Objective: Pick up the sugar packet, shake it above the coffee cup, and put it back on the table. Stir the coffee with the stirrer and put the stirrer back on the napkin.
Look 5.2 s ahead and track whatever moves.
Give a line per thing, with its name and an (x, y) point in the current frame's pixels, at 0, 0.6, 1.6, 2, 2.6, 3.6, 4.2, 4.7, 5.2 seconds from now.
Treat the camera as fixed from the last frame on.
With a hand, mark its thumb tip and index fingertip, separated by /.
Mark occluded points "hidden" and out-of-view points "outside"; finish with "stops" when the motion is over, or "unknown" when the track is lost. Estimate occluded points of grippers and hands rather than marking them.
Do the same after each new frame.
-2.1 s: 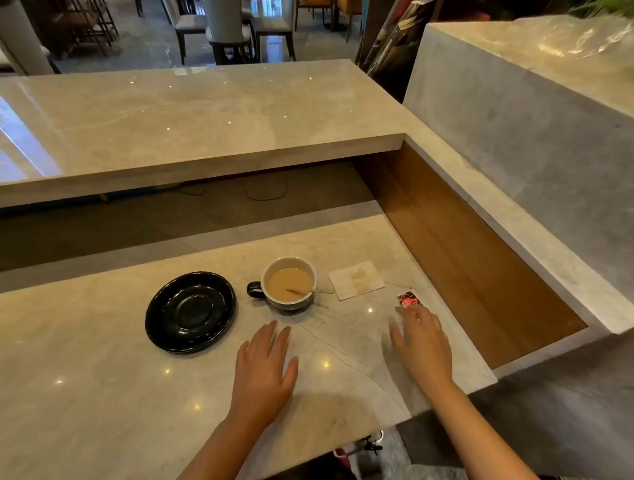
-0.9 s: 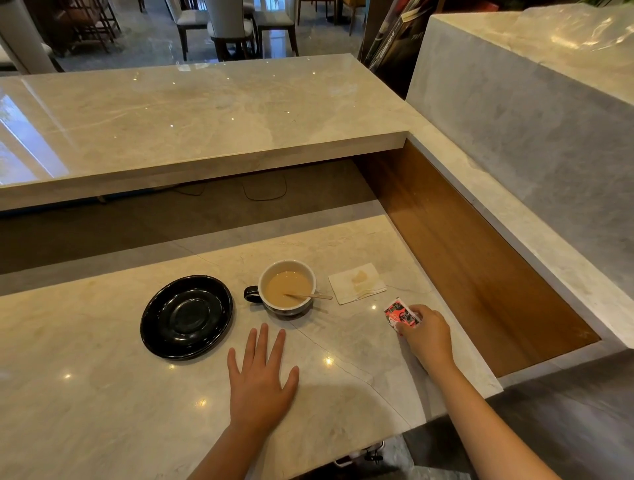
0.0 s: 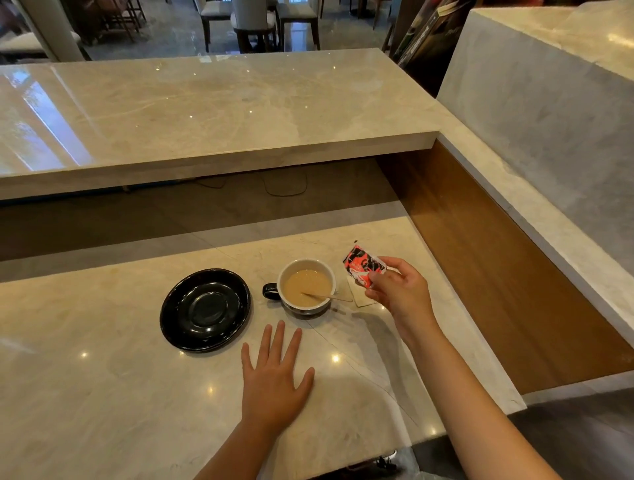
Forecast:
red and black sugar packet: (365, 267) (322, 259) (408, 297) (435, 317) (433, 313) stops
wooden stirrer: (328, 297) (328, 297) (328, 297) (328, 297) (328, 297) (323, 289) (334, 276) (319, 276) (341, 278)
right hand: (367, 273)/(372, 259) (330, 260)/(325, 248) (418, 305)/(419, 301) (443, 320)/(448, 316) (432, 342)/(431, 317) (331, 286)/(330, 284) (345, 273)/(338, 271) (331, 273)/(323, 268) (353, 274)/(345, 273)

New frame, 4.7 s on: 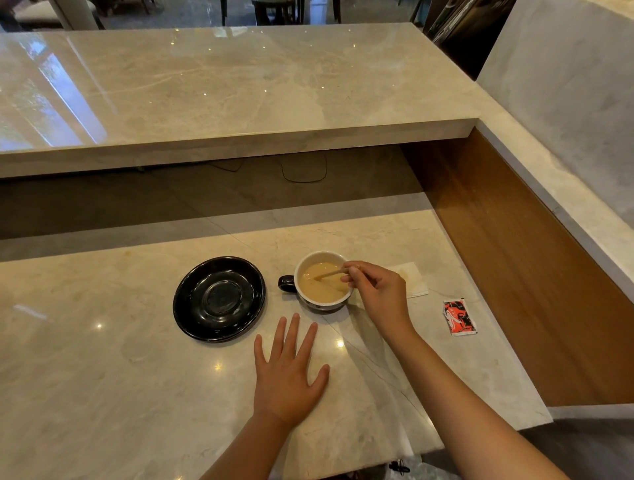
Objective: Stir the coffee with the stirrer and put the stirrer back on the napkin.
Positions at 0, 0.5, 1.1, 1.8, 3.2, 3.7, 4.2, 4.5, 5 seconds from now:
wooden stirrer: (339, 271) (362, 275) (347, 265) (338, 271) (356, 276) (352, 290) (404, 273) (430, 290) (412, 305)
right hand: (353, 270)/(345, 263) (376, 271)/(367, 270) (362, 263)/(353, 262) (350, 271)/(341, 265) (365, 274)/(358, 271) (375, 283)/(364, 280) (435, 274)/(427, 265) (434, 295)/(426, 285) (423, 348)/(415, 334)

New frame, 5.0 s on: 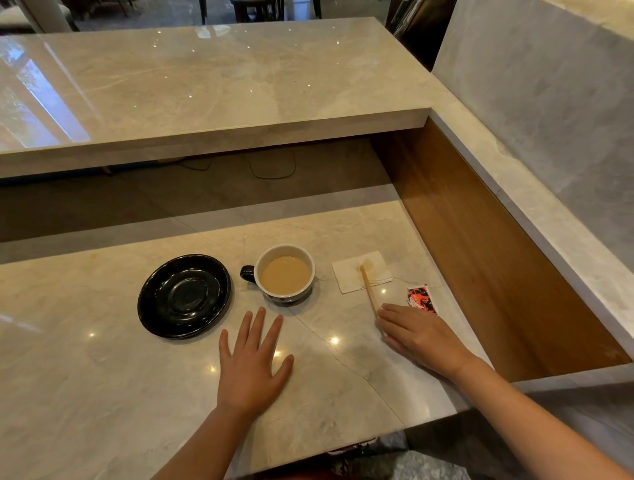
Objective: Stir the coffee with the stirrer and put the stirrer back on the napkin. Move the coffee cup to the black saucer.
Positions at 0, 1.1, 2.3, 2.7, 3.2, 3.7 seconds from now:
wooden stirrer: (371, 292) hidden (328, 293) stops
black coffee cup with white interior: (285, 274) (285, 274) (276, 276) (212, 265) (165, 285) (165, 288)
left hand: (290, 353)/(278, 315) (290, 353)/(278, 316) (268, 372)/(262, 329) (257, 371)/(252, 327) (264, 376)/(258, 333) (264, 373)/(259, 334)
right hand: (383, 333)/(377, 320) (289, 297)/(296, 249) (265, 302)/(268, 251) (191, 295)/(196, 234) (160, 315)/(160, 260) (158, 316)/(159, 258)

